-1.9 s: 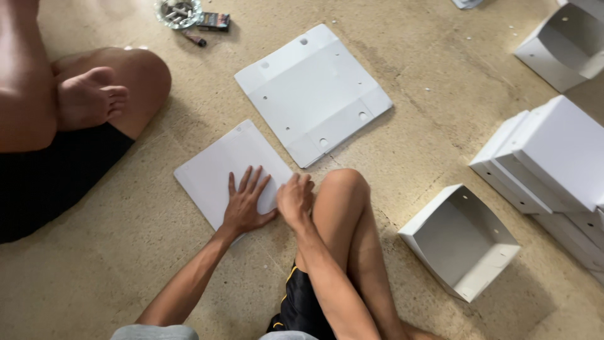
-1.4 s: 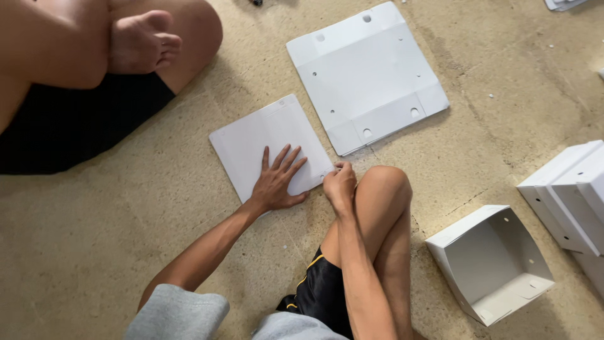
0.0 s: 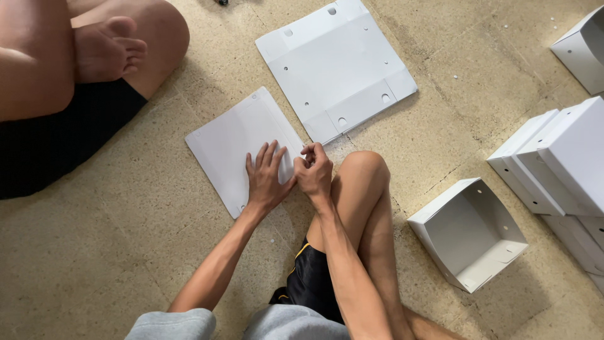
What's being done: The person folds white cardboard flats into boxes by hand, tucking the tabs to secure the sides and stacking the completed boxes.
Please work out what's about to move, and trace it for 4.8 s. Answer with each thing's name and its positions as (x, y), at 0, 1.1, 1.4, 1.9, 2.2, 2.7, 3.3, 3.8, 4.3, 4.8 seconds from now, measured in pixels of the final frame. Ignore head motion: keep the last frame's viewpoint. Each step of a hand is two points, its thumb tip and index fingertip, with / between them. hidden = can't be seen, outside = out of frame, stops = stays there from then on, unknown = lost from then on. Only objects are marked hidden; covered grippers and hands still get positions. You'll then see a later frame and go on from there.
open cardboard box base: (468, 234) (468, 234) (468, 234) (468, 234) (468, 234) (458, 213) (441, 152) stops
white cardboard box lid: (247, 151) (246, 149) (232, 116) (235, 157) (382, 217) (540, 305) (477, 258) (477, 255) (473, 251) (476, 250)
left hand: (295, 177)/(285, 149) (290, 149)/(289, 152) (254, 127)/(257, 131) (138, 123)/(136, 149) (311, 131)/(330, 131) (420, 194)/(440, 180) (425, 139)/(440, 120) (438, 252)/(450, 236) (434, 251)/(444, 227) (446, 235)/(453, 205)
right hand: (301, 160)/(303, 156) (314, 151)/(309, 146) (293, 164)/(296, 159) (348, 152)/(328, 133) (429, 242)/(431, 230) outside (493, 294)/(489, 289) outside outside (486, 279)/(494, 284)

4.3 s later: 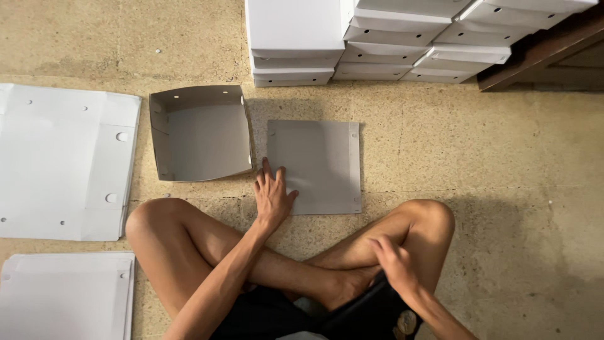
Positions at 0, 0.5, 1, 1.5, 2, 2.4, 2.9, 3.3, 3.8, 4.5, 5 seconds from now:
white cardboard box lid: (313, 167) (311, 167) (311, 168) (310, 170) (309, 177) (310, 180) (311, 181) (311, 181) (303, 178) (300, 183) (314, 194)
left hand: (296, 195)/(282, 172) (285, 180)/(263, 154) (298, 166)/(295, 140) (349, 130)/(353, 130) (343, 142)/(342, 134) (341, 146)/(343, 140) (344, 148)/(344, 142) (340, 144)/(343, 139) (339, 144)/(340, 144) (287, 162)/(282, 138) (321, 145)/(324, 142)
right hand: (369, 247)/(373, 242) (347, 169)/(357, 165) (347, 174)/(352, 173) (355, 142)/(357, 142) (354, 143)/(348, 145) (354, 142)/(347, 144) (351, 140)/(345, 141) (348, 140)/(343, 142) (342, 142)/(345, 148) (348, 184)/(360, 190) (348, 153)/(355, 143)

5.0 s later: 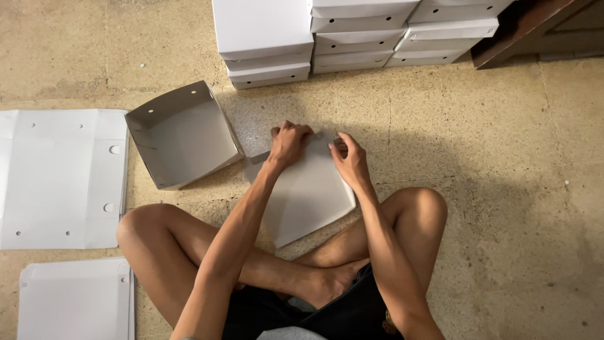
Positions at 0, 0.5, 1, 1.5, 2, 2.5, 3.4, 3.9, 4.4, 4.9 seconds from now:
white cardboard box lid: (302, 189) (295, 194) (287, 184) (294, 165) (301, 158) (287, 145) (281, 136) stops
left hand: (306, 139)/(310, 135) (316, 144)/(316, 146) (327, 146)/(328, 147) (310, 201)/(320, 187) (315, 203)/(321, 179) (320, 189)/(317, 190) (310, 182)/(312, 180) stops
right hand: (330, 145)/(338, 134) (331, 147)/(330, 146) (326, 155)/(323, 151) (351, 170)/(348, 168) (345, 186)/(346, 184) (323, 188)/(325, 184) (316, 181)/(320, 175) (316, 181)/(320, 177) (313, 178)/(317, 174) (316, 179)/(314, 176)

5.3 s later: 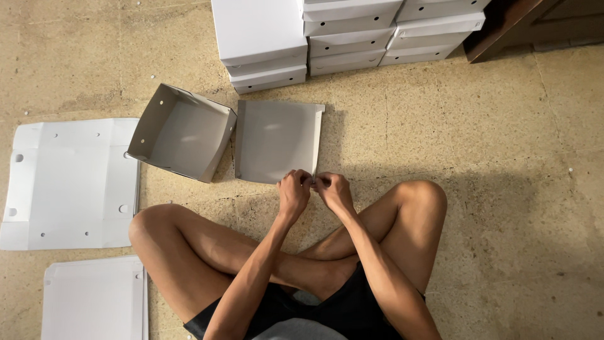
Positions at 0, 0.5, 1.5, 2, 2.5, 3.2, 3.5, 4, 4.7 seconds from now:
white cardboard box lid: (277, 142) (282, 156) (279, 198) (277, 197) stops
left hand: (309, 179)/(310, 179) (309, 190)/(316, 189) (307, 147)/(309, 145) (298, 145)/(301, 146) (300, 154)/(299, 151) (300, 155)/(300, 153) (301, 158)/(300, 155) (298, 158)/(300, 155) (292, 181)/(292, 183)
right hand: (314, 180)/(311, 178) (313, 184)/(322, 189) (307, 157)/(312, 150) (308, 157)/(309, 153) (303, 155)/(302, 156) (301, 152)/(302, 153) (302, 152)/(303, 154) (302, 156)/(305, 167) (310, 160)/(312, 164)

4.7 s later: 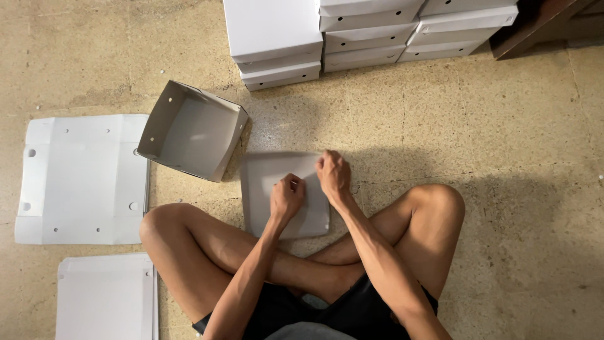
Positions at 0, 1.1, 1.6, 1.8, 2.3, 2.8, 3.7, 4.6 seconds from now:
white cardboard box lid: (285, 195) (286, 157) (283, 147) (278, 149) (275, 151) (271, 148) (266, 144) (261, 141)
left hand: (302, 183)/(302, 184) (329, 146)/(330, 145) (323, 178)/(322, 175) (318, 183)/(319, 178) (317, 179)/(315, 180) (309, 177)/(310, 177) (304, 179)/(305, 175) (300, 177)/(302, 174)
right hand: (322, 162)/(323, 165) (339, 164)/(343, 162) (325, 173)/(329, 173) (320, 176)/(321, 177) (325, 171)/(326, 175) (313, 173)/(313, 177) (306, 178)/(307, 178) (299, 176)/(299, 175)

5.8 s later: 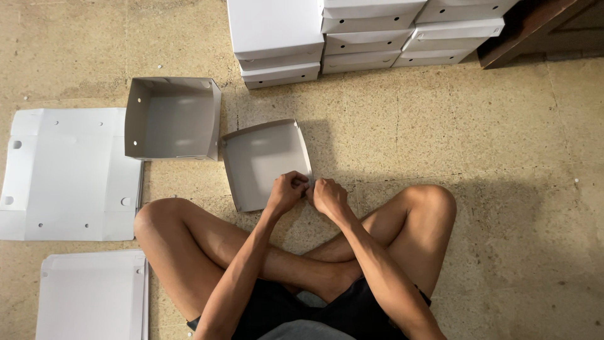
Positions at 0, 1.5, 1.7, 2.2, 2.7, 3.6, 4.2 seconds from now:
white cardboard box lid: (267, 165) (309, 191) (313, 193) (303, 184) (306, 180) (300, 184) (204, 170)
left hand: (306, 186)/(308, 181) (271, 159)/(275, 159) (269, 160)/(274, 155) (262, 169)/(247, 151) (285, 187)/(265, 157) (264, 181)/(259, 161) (148, 169)/(143, 158)
right hand: (317, 188)/(320, 196) (333, 151)/(326, 148) (336, 152)/(329, 150) (335, 160)/(347, 136) (323, 171)/(347, 158) (328, 176)/(338, 159) (251, 148)/(285, 122)

